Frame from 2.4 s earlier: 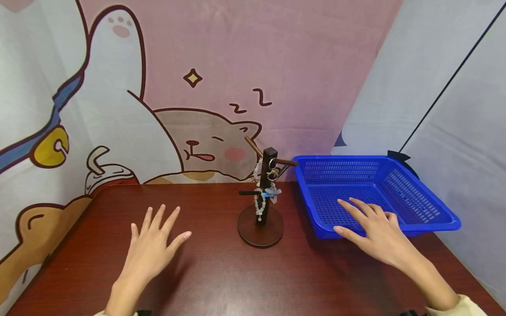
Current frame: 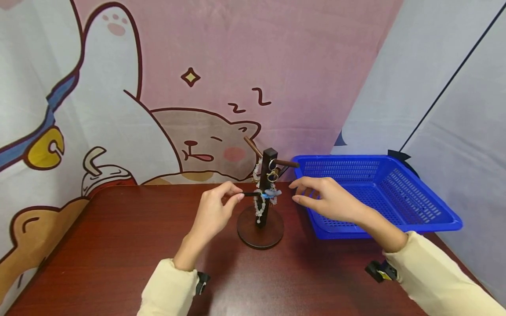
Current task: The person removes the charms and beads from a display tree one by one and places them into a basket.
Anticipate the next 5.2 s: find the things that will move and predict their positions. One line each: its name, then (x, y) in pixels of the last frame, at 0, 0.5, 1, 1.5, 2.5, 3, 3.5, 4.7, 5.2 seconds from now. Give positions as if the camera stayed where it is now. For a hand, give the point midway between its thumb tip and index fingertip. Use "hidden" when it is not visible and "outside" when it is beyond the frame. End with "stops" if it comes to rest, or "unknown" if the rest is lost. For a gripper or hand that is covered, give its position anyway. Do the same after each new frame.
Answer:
blue charm keyring: (270, 184) (270, 184) (271, 185) (273, 185) (289, 188) (296, 187) (305, 193) (334, 212) (329, 223)
right hand: (297, 195) (284, 183) (282, 182) (284, 181) (301, 184) (310, 185) (319, 189) (347, 207) (345, 209)

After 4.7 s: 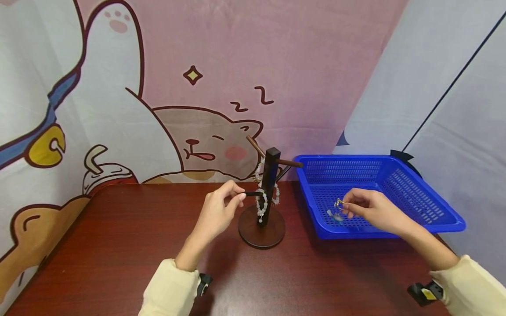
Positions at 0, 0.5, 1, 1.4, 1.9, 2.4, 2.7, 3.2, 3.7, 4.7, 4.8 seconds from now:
blue charm keyring: (337, 212) (332, 223) stops
right hand: (350, 207) (348, 209) (343, 202) (334, 197) (316, 198) (296, 198) (290, 197) (284, 199) (282, 199) (290, 190) (291, 188)

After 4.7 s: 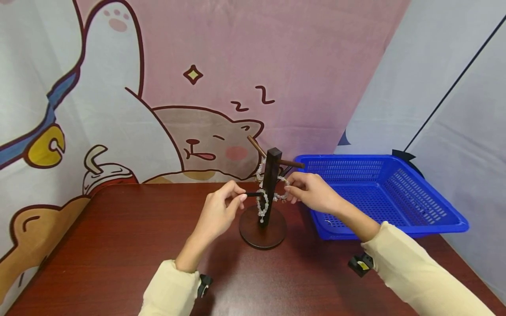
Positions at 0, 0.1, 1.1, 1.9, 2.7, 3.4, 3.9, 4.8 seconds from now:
pale beaded bracelet with pendant: (280, 189) (282, 187) (291, 179) (298, 174) (306, 177) (322, 188) (337, 202) (336, 224)
right hand: (291, 191) (293, 189) (305, 182) (313, 178) (320, 178) (336, 188) (352, 201) (353, 206)

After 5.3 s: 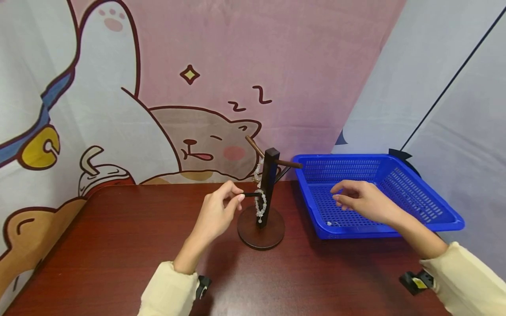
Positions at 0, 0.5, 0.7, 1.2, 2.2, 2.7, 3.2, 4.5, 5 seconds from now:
pale pink beaded bracelet: (259, 172) (259, 172) (259, 172) (259, 172) (259, 172) (260, 171) (267, 169) (275, 174) (275, 174)
left hand: (248, 195) (248, 196) (248, 196) (248, 195) (248, 195) (245, 192) (243, 184) (245, 174) (247, 172)
right hand: (339, 197) (318, 190) (311, 186) (301, 175) (297, 168) (301, 172) (303, 180) (303, 196) (299, 198)

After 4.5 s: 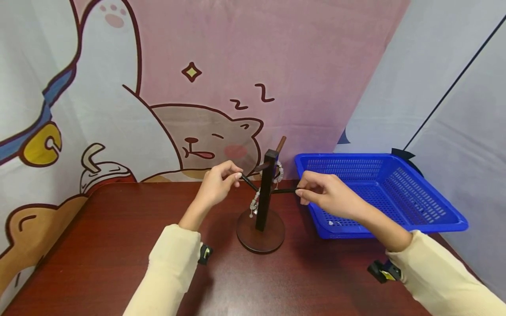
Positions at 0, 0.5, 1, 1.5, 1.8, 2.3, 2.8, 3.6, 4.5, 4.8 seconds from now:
left hand: (246, 173) (248, 171) (248, 170) (247, 168) (254, 169) (258, 169) (257, 167) (257, 166) (250, 160) (247, 159)
right hand: (305, 195) (301, 198) (301, 198) (301, 197) (301, 198) (301, 198) (301, 198) (301, 198) (295, 202) (291, 204)

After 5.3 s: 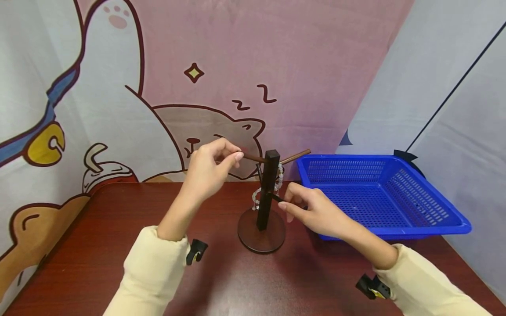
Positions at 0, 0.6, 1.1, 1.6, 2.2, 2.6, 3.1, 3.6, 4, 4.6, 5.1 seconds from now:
pale pink beaded bracelet: (279, 177) (279, 177) (279, 178) (279, 178) (279, 178) (279, 178) (279, 179) (282, 179) (285, 178) (291, 175) (298, 173)
right hand: (289, 209) (284, 210) (285, 201) (286, 190) (283, 189) (283, 191) (286, 190) (292, 189) (297, 188) (305, 185) (311, 182)

